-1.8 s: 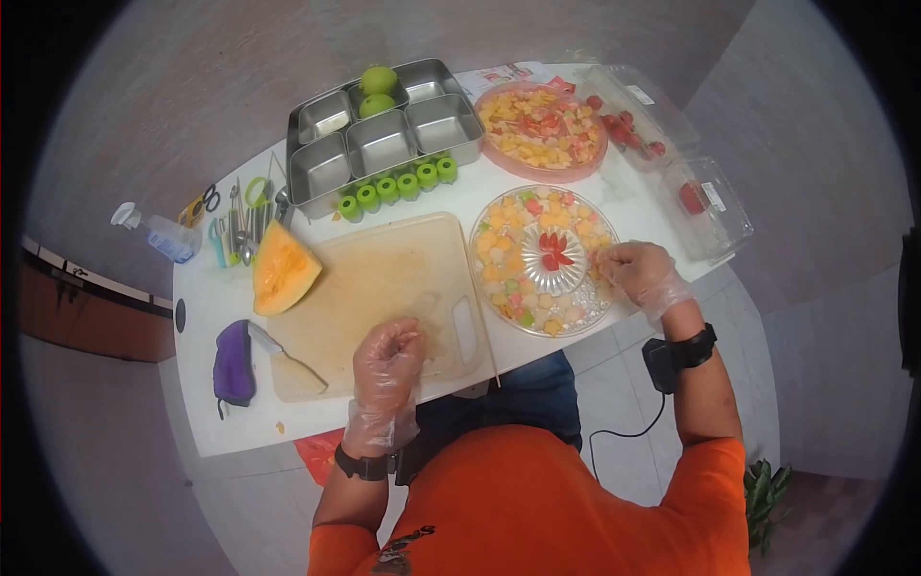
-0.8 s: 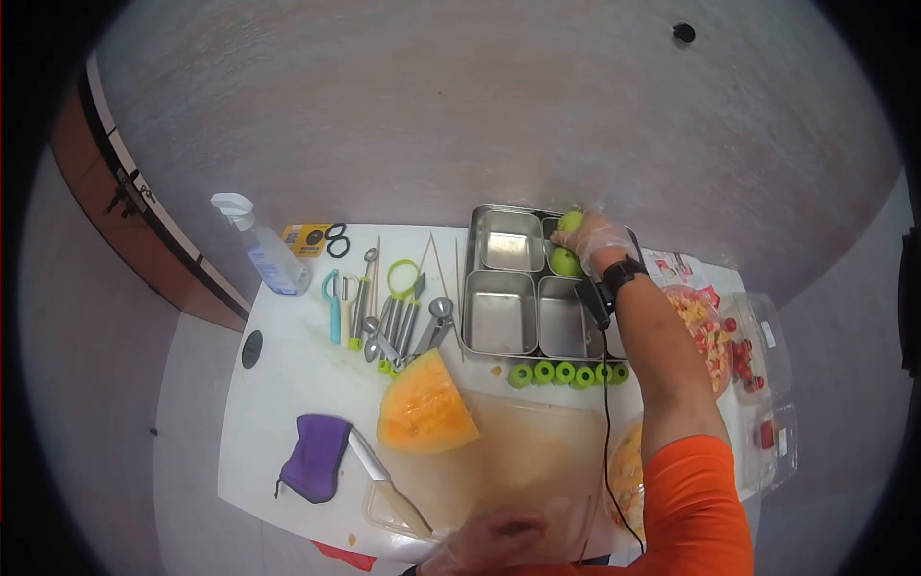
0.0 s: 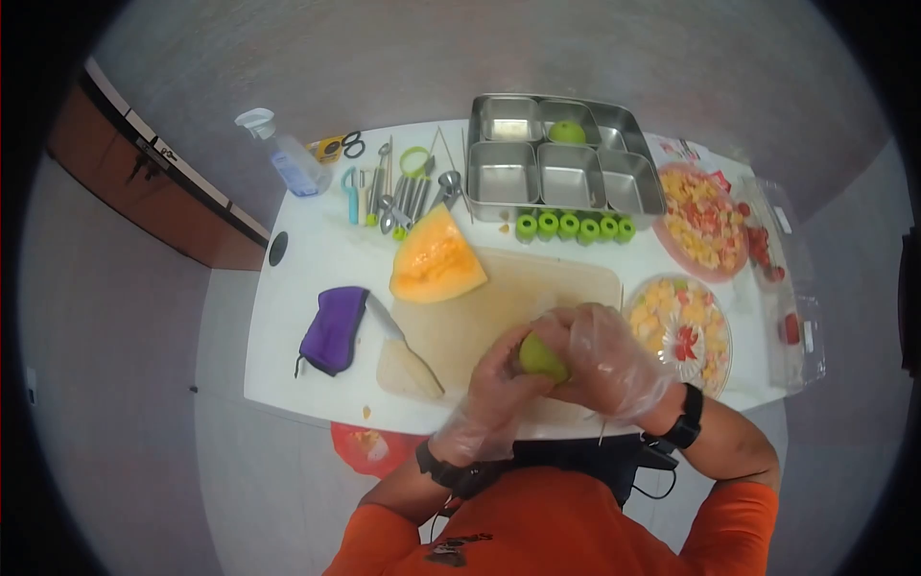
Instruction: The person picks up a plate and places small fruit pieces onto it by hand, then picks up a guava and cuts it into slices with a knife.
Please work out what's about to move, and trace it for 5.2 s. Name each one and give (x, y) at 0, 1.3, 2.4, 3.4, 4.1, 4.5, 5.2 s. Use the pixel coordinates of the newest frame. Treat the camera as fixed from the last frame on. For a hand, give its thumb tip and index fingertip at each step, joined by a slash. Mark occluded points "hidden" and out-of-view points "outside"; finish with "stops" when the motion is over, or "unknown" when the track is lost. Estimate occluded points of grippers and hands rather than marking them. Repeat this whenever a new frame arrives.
green guava: (543, 357) (382, 432) (545, 363) (532, 366) (525, 378) stops
knife with pale handle: (401, 346) (463, 394) (595, 396) (592, 416) (573, 412) (570, 408) (565, 400)
left hand: (546, 380)/(532, 324) (397, 464)/(367, 400) (549, 373)/(533, 341) (538, 382)/(522, 347) (539, 388)/(520, 361) stops
right hand: (555, 378)/(540, 316) (501, 423)/(483, 385) (603, 414)/(603, 392) (601, 437)/(602, 415) (585, 433)/(584, 409) (580, 431)/(580, 408) (572, 427)/(575, 405)

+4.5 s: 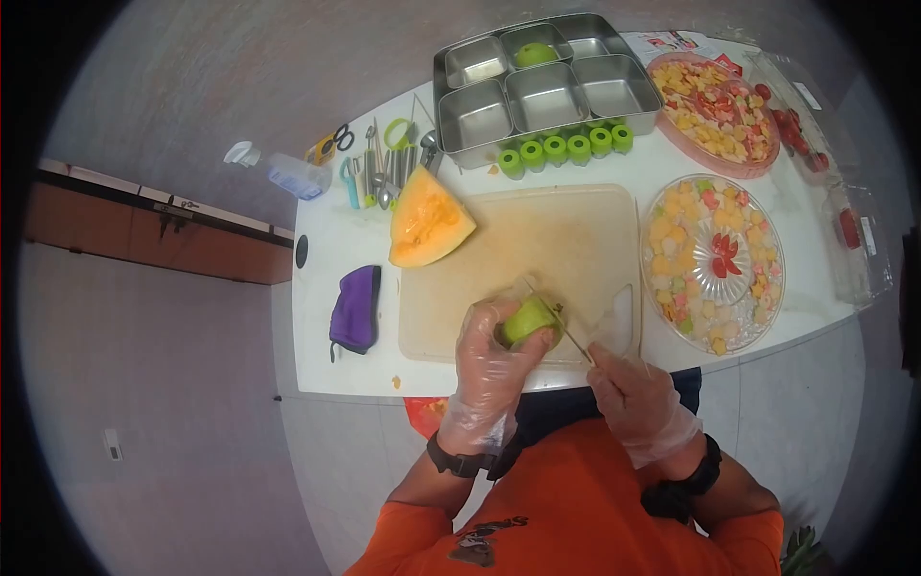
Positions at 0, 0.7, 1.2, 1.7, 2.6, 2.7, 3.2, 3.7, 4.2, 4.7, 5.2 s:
knife with pale handle: (583, 351) (577, 343) (575, 337) (582, 344) (586, 326) (582, 333) (567, 358) (590, 352) (637, 351) (604, 354) (577, 352)
small green guava end piece: hidden hidden hidden hidden (573, 286) (573, 286) (573, 286) (573, 286) (505, 296) (427, 308) hidden
left hand: (548, 335)/(521, 310) (551, 339)/(521, 313) (550, 338)/(521, 315) (548, 334)/(519, 309) (512, 349)/(497, 318) (513, 348)/(497, 318) (533, 344)/(511, 310) (523, 326)/(501, 302) (573, 303)/(571, 270) (425, 322)/(427, 307) (411, 429)/(406, 426)
right hand: (596, 378)/(594, 350) (588, 373)/(589, 347) (584, 369)/(587, 347) (592, 378)/(593, 356) (597, 348)/(598, 325) (594, 356)/(594, 331) (583, 377)/(584, 364) (601, 374)/(598, 358) (650, 381)/(645, 358) (619, 384)/(611, 362) (585, 380)/(578, 356)

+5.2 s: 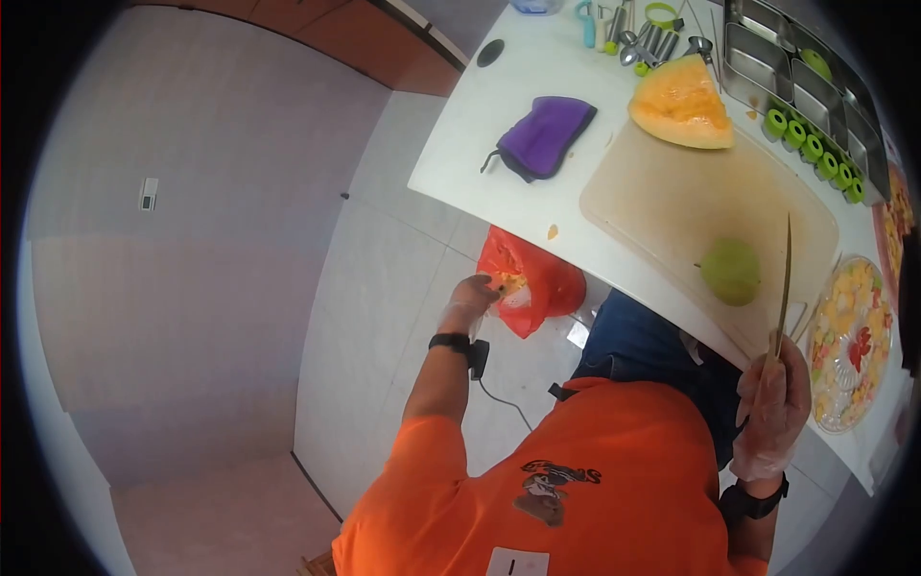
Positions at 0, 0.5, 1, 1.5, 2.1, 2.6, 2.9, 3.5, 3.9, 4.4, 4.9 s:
knife with pale handle: (780, 330) (772, 339) (773, 341) (768, 336) (771, 337) (767, 343) (768, 342) (768, 348) (765, 348) (769, 325) (771, 325)
left hand: (496, 290)/(490, 284) (619, 316)/(613, 295) (738, 282)/(731, 244) (746, 291)/(736, 251) (747, 295)/(744, 254) (748, 293)/(743, 258) (745, 293)/(739, 255) (744, 295)/(735, 251) (737, 288)/(737, 253) (739, 285)/(738, 250) (744, 283)/(740, 248)
right hand: (779, 360)/(770, 333) (766, 374)/(779, 341) (771, 371)/(782, 345) (770, 366)/(776, 347) (774, 366)/(778, 344) (766, 370)/(777, 348) (767, 367)/(776, 347) (767, 371)/(774, 350) (763, 370)/(772, 349) (765, 351)/(775, 331) (767, 350)/(776, 332)

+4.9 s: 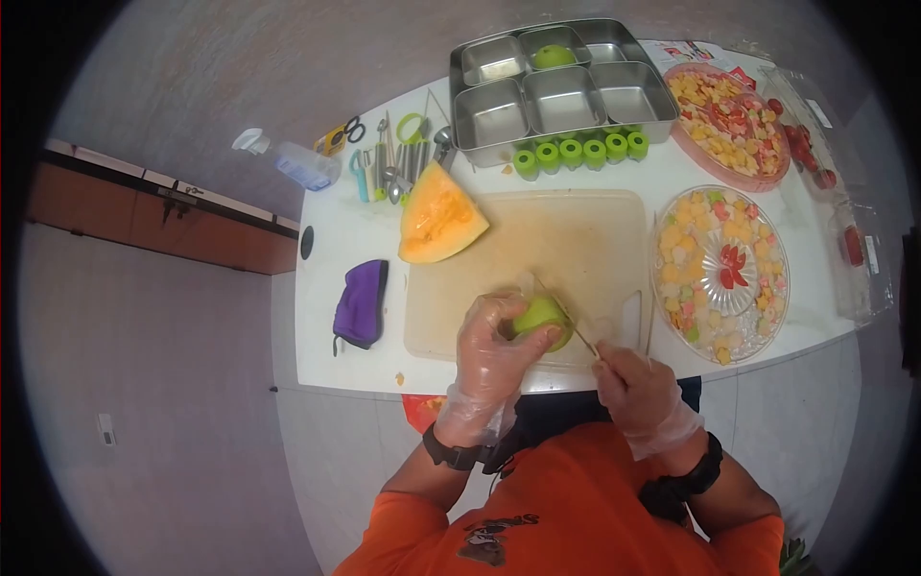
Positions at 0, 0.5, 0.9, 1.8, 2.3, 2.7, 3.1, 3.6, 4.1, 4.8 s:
knife with pale handle: (591, 348) (592, 348) (586, 334) (590, 339) (571, 350) (598, 332) (621, 317) (603, 335) (603, 351) (591, 357)
thin pale guava trimming: hidden hidden hidden (562, 313) (525, 323) (429, 424) hidden hidden hidden hidden
left hand: (549, 332)/(524, 310) (550, 331)/(526, 307) (543, 335)/(519, 309) (537, 338)/(512, 307) (523, 339)/(491, 299) (423, 427)/(412, 413) (418, 421)/(407, 416) (480, 429)/(471, 404) (546, 341)/(520, 312) (554, 339)/(519, 317)
right hand: (600, 371)/(601, 350) (600, 371)/(602, 360) (596, 352)/(601, 349) (606, 375)/(617, 338) (586, 387)/(598, 351) (607, 378)/(614, 339) (614, 371)/(627, 317) (622, 367)/(615, 341) (617, 384)/(617, 349) (609, 377)/(607, 357)

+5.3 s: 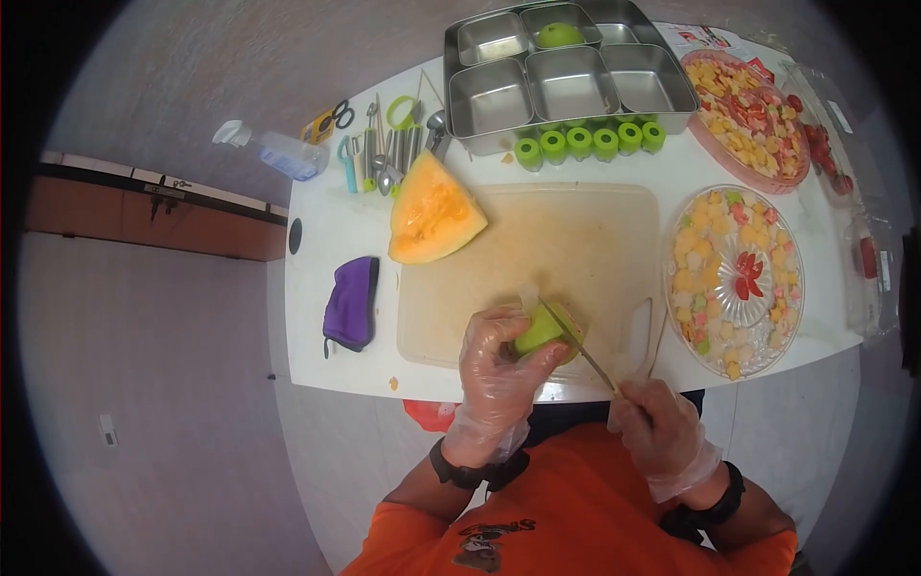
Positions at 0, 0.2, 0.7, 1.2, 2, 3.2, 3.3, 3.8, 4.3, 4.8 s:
knife with pale handle: (609, 383) (608, 378) (612, 376) (610, 372) (605, 371) (613, 389) (604, 370) (599, 365) stops
right hand: (621, 406)/(624, 393) (618, 401)/(621, 389) (619, 397)/(622, 389) (616, 392)/(620, 388) (608, 393)/(618, 394) (616, 403)/(628, 408) (607, 389)/(621, 393) (601, 387)/(616, 388) (621, 391)/(622, 388) (615, 387)/(621, 389)

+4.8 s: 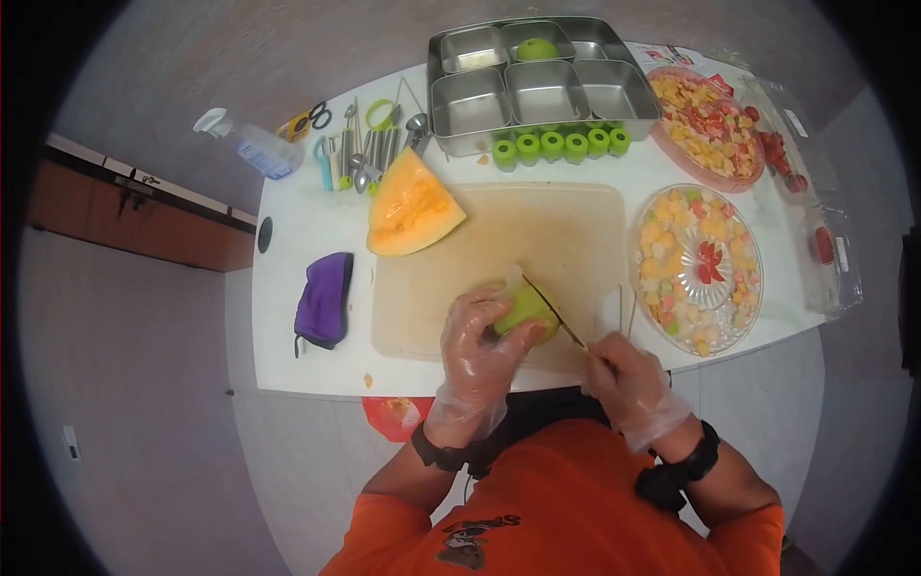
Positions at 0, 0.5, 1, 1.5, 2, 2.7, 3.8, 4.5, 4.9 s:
knife with pale handle: (580, 343) (581, 346) (594, 363) (576, 343) (574, 344) (583, 352) (567, 333) (614, 333) (583, 347)
round pink guava slice: hidden hidden hidden hidden hidden (551, 309) (585, 291) stops
left hand: (534, 328)/(511, 306) (535, 328)/(514, 304) (531, 328)/(514, 304) (528, 325)/(510, 303) (525, 325)/(508, 302) (512, 319)/(497, 300) (535, 342)/(507, 302) (522, 342)/(504, 316) (512, 333)/(494, 319)
right hand: (594, 366)/(601, 367) (594, 367)/(602, 367) (599, 380)/(606, 376) (588, 364)/(597, 363) (586, 365)/(594, 363) (592, 385)/(593, 368) (589, 358)/(588, 347) (636, 367)/(625, 344) (603, 375)/(598, 349)

